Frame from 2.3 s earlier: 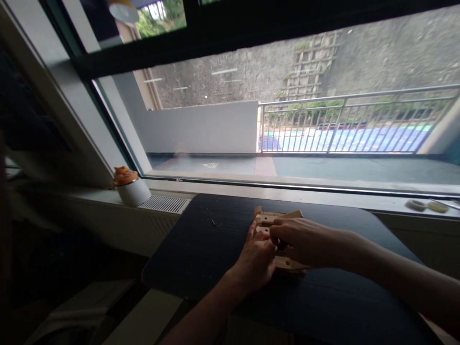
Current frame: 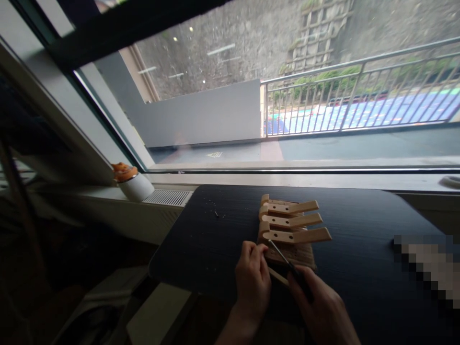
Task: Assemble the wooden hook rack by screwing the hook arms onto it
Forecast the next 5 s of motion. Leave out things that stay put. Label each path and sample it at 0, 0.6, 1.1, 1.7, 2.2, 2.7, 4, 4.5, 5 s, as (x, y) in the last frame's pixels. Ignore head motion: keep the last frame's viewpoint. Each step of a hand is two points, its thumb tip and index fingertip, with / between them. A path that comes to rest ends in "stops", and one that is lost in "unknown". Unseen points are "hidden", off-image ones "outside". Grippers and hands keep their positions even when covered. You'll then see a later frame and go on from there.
black-handled screwdriver: (292, 268) (324, 294) (337, 280) (354, 261) (314, 233) (324, 199) (338, 193) (329, 209) (325, 215)
wooden hook arm: (279, 278) (288, 295) (284, 288) (311, 257) (292, 237) (297, 221) (294, 212) (296, 222) (294, 226)
left hand: (260, 254)/(271, 249) (252, 251)/(260, 245) (250, 253)/(258, 247) (250, 247)/(253, 238) (263, 246)/(271, 239) (265, 202)/(268, 202) (270, 214)/(270, 204) (272, 217)/(274, 209) (276, 221)/(275, 212)
right hand: (296, 272)/(293, 266) (327, 318)/(315, 289) unknown

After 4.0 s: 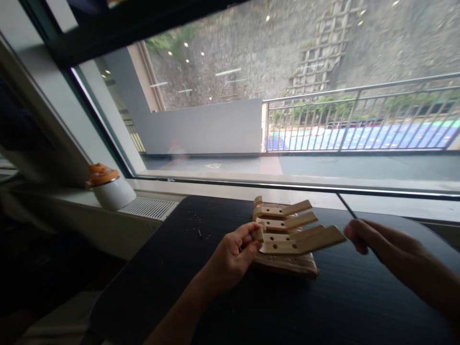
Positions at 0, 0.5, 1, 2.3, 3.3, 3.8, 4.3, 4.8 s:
black-handled screwdriver: (357, 220) (344, 243) (338, 250) (337, 250) (337, 250) (335, 250) (336, 249) (358, 253)
wooden hook arm: (296, 243) (299, 257) (296, 263) (304, 266) (305, 265) (302, 265) (301, 264) (306, 264)
left hand: (263, 243)/(264, 228) (266, 248)/(268, 236) (271, 255)/(271, 239) (288, 254)/(294, 261) (288, 264)/(284, 269) (286, 262)/(287, 266) stops
right hand: (345, 225)/(348, 244) (327, 260)/(317, 245) (320, 265)/(312, 256) (325, 266)/(313, 259) (325, 266)/(312, 257) (323, 264)/(311, 256) (322, 265)/(310, 256) (360, 264)/(339, 256)

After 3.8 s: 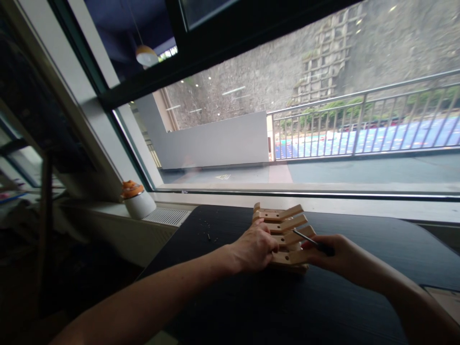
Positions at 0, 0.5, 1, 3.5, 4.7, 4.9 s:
black-handled screwdriver: (316, 244) (317, 244) (329, 244) hidden (266, 236) (266, 236)
right hand: (304, 256)/(299, 252) (304, 256)/(298, 251) (329, 252)/(316, 248) unknown

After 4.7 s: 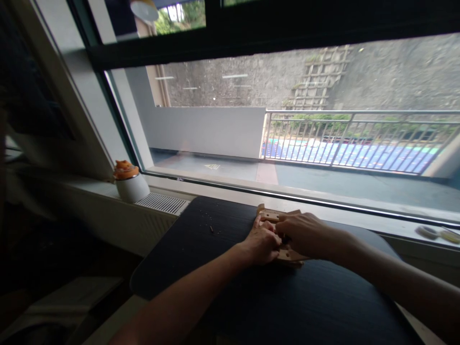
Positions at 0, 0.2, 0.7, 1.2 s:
left hand: (280, 253)/(278, 253) (279, 252)/(276, 253) (266, 260)/(265, 239) (267, 256)/(266, 238)

